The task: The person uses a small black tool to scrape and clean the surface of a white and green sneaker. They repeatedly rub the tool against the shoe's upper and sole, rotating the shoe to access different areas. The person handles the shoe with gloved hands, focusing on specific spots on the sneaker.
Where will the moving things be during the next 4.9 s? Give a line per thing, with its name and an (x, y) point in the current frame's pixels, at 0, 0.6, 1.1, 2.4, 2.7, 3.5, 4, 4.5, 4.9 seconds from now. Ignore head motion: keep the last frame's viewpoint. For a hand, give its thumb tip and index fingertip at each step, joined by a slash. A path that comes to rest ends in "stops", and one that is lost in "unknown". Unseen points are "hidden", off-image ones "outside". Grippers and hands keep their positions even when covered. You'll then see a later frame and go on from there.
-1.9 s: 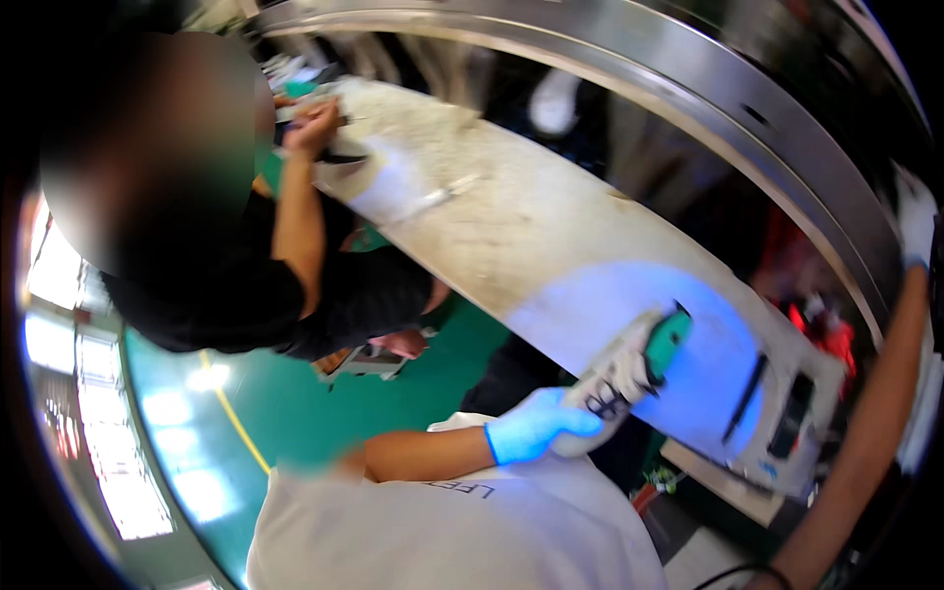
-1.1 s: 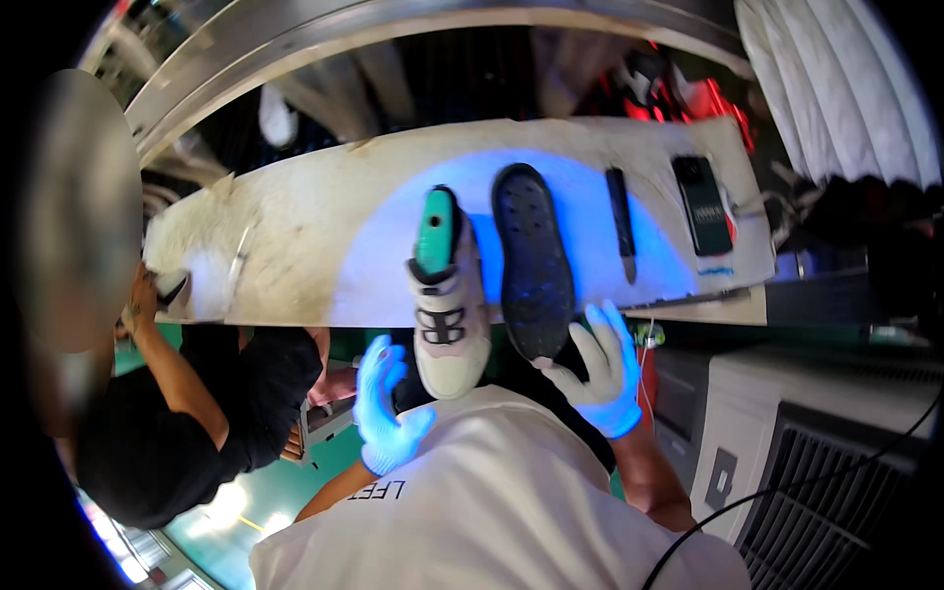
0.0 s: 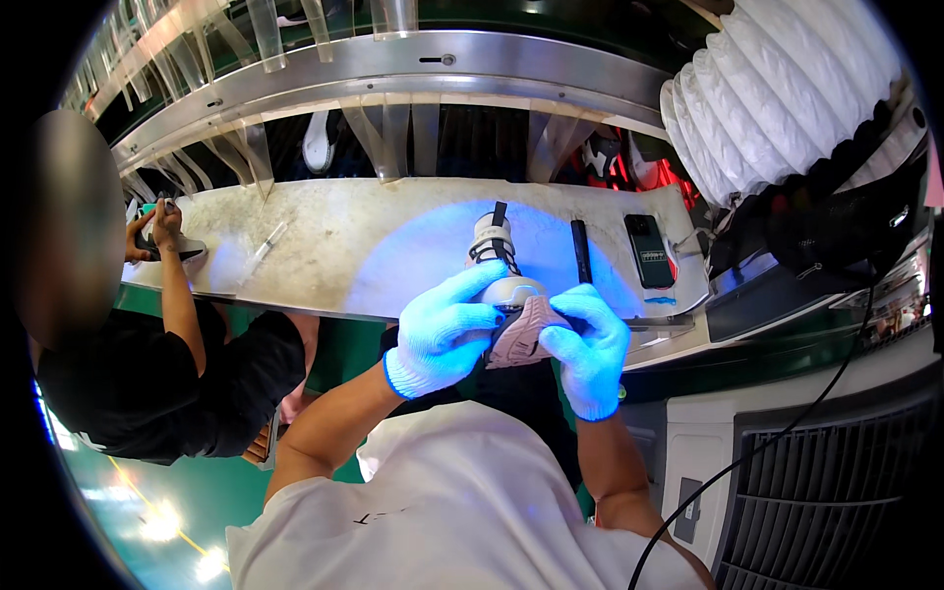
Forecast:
white sneaker upper on green last: (499, 265) (493, 286) (492, 287) (475, 276) (471, 266) (450, 264) (450, 259) (438, 249) (441, 246)
black and pink shoe sole: (524, 332) (506, 356) (506, 349) (459, 341) (447, 323) (428, 309) (427, 304) (419, 289) (419, 283)
left hand: (491, 325)/(491, 315) (513, 363)/(473, 351) (512, 354)/(473, 352) (464, 355)/(463, 297) (447, 338)/(448, 282) (435, 307)/(424, 258) (419, 286)/(413, 243) (424, 274)/(410, 229) (414, 266)/(408, 222)
right hand: (544, 333)/(552, 302) (503, 360)/(528, 344) (503, 349)/(532, 344) (444, 343)/(494, 275) (432, 326)/(479, 274) (418, 315)/(470, 271) (426, 317)/(469, 270) (413, 306)/(459, 251) (422, 302)/(462, 253)

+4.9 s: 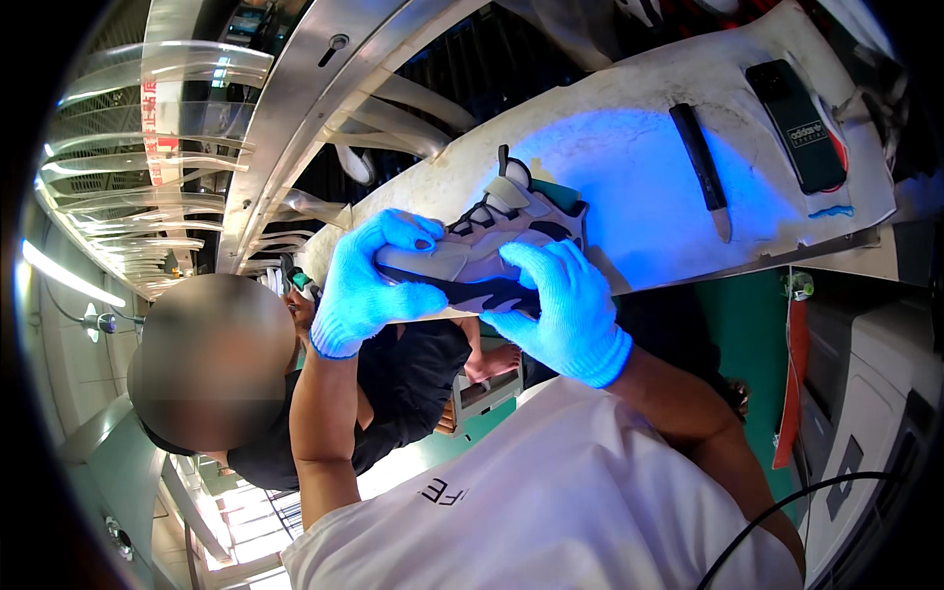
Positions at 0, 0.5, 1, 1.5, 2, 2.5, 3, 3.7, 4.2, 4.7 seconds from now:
white sneaker upper on green last: (494, 236) (479, 232) (493, 226) (464, 289) (465, 287) (460, 288) (468, 275) (480, 265) (489, 294) (499, 240)
black and pink shoe sole: (484, 294) (469, 290) (460, 290) (464, 339) (466, 335) (459, 337) (472, 332) (473, 334) (474, 332) (542, 307)
left hand: (447, 306)/(426, 248) (430, 289)/(433, 225) (473, 268)/(444, 242) (438, 359)/(413, 286) (437, 361)/(412, 289) (414, 349)/(412, 277) (462, 342)/(447, 282) (487, 308)/(444, 280) (454, 373)/(443, 295) (515, 376)/(512, 313)
right hand: (493, 317)/(508, 250) (480, 305)/(492, 231) (471, 306)/(474, 240) (481, 359)/(489, 288) (497, 342)/(499, 289) (488, 343)/(487, 279) (477, 341)/(473, 281) (481, 339)/(476, 275) (537, 358)/(565, 277) (560, 351)/(582, 265)

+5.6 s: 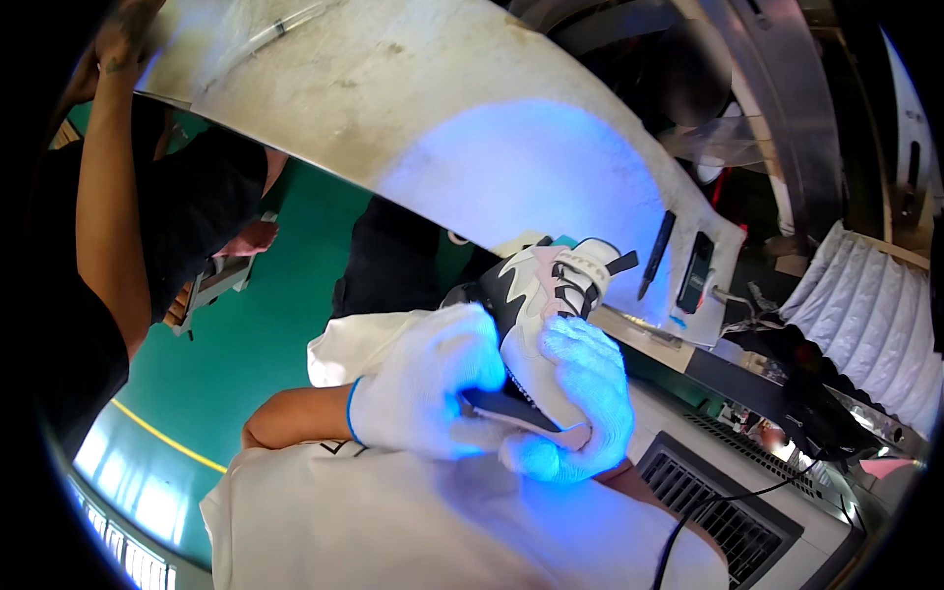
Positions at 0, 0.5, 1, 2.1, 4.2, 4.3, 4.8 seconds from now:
white sneaker upper on green last: (543, 310) (554, 307) (587, 316) (584, 319) (586, 239) (585, 238) (595, 223)
black and pink shoe sole: (494, 376) (499, 327) (536, 327) (547, 362) (571, 289) (571, 288) (586, 277)
left hand: (511, 431)/(483, 378) (535, 468)/(543, 449) (595, 438)/(602, 419) (536, 395)/(554, 324) (537, 293)/(559, 266) (536, 293)/(557, 264) (554, 295)/(589, 239)
right hand: (490, 458)/(560, 363) (544, 487)/(591, 378) (579, 473)/(618, 396) (571, 430)/(620, 400) (573, 317)/(609, 258) (574, 317)/(609, 258) (598, 298)/(608, 244)

